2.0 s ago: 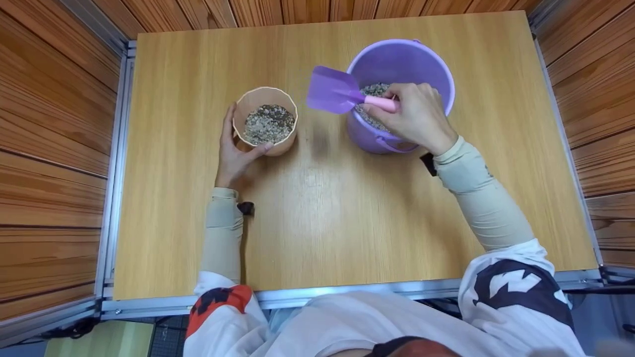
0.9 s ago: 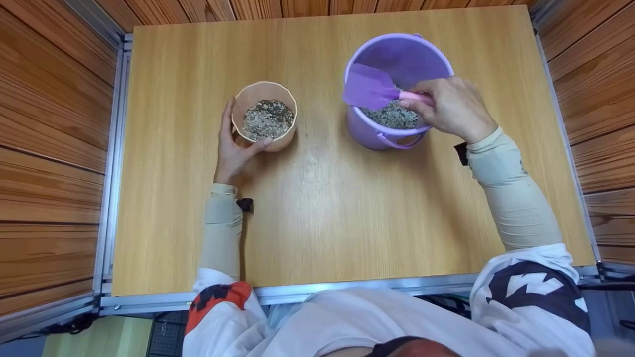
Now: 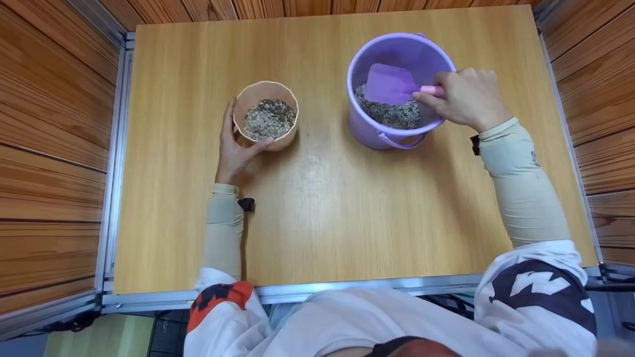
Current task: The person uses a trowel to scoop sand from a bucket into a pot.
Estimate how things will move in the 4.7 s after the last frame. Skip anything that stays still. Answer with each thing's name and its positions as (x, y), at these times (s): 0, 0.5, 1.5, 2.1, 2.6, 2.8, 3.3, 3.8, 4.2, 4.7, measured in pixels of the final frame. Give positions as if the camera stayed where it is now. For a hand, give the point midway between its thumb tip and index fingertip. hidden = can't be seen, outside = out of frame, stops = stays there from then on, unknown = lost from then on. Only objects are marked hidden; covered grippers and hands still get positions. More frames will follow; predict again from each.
purple trowel with pink handle: (403, 87) (401, 78) (399, 80) (416, 88) (423, 98) (421, 101) (414, 101) (408, 103) (405, 104) (399, 106)
right hand: (432, 99) (432, 93) (433, 88) (447, 87) (449, 89) (446, 91) (439, 91) (435, 97) (428, 100) (423, 103)

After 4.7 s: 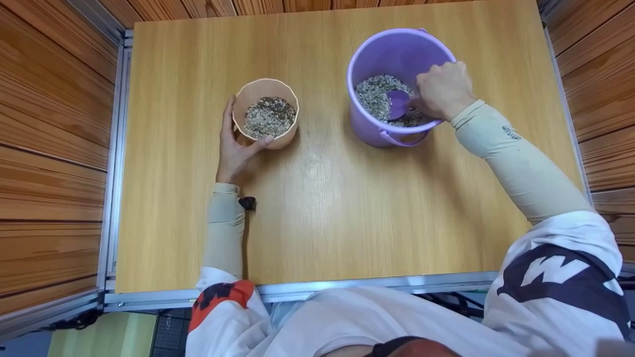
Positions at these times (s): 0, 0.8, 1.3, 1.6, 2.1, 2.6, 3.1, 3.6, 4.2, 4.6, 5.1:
purple trowel with pink handle: (401, 103) (391, 104) (391, 100) (394, 94) (400, 82) (407, 72) (410, 70) (410, 70) (398, 68) (387, 68) (373, 69)
right hand: (424, 100) (412, 109) (410, 103) (416, 98) (426, 89) (433, 86) (435, 82) (436, 83) (426, 81) (416, 81) (403, 80)

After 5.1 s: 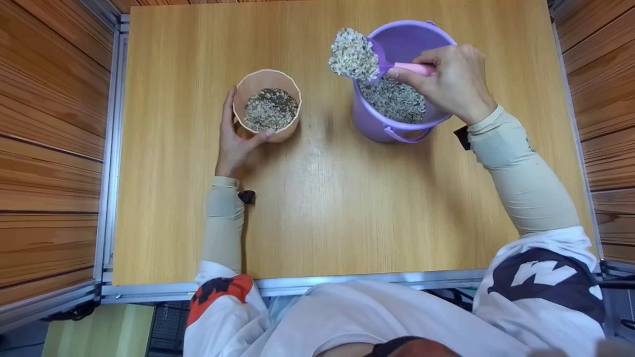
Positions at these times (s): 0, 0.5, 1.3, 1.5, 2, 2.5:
purple trowel with pink handle: (375, 62) (376, 62) (341, 73) (342, 71) (342, 72) (331, 83)
left hand: (256, 112) (270, 106) (270, 106) unknown
right hand: (406, 74) (407, 76) (378, 84) (377, 81) (375, 80) (362, 91)

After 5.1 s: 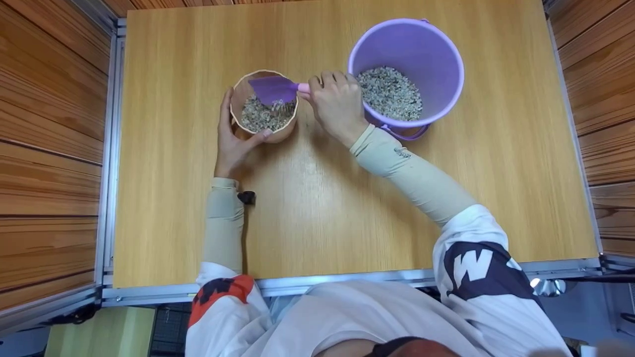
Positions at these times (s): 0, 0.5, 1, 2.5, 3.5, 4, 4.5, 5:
purple trowel with pink handle: (284, 89) (283, 88) (307, 83) (421, 70) (409, 86) (406, 86) (400, 88) (397, 89)
right hand: (312, 88) (315, 95) (342, 95) (452, 76) (438, 78) (429, 85) (423, 88) (421, 92)

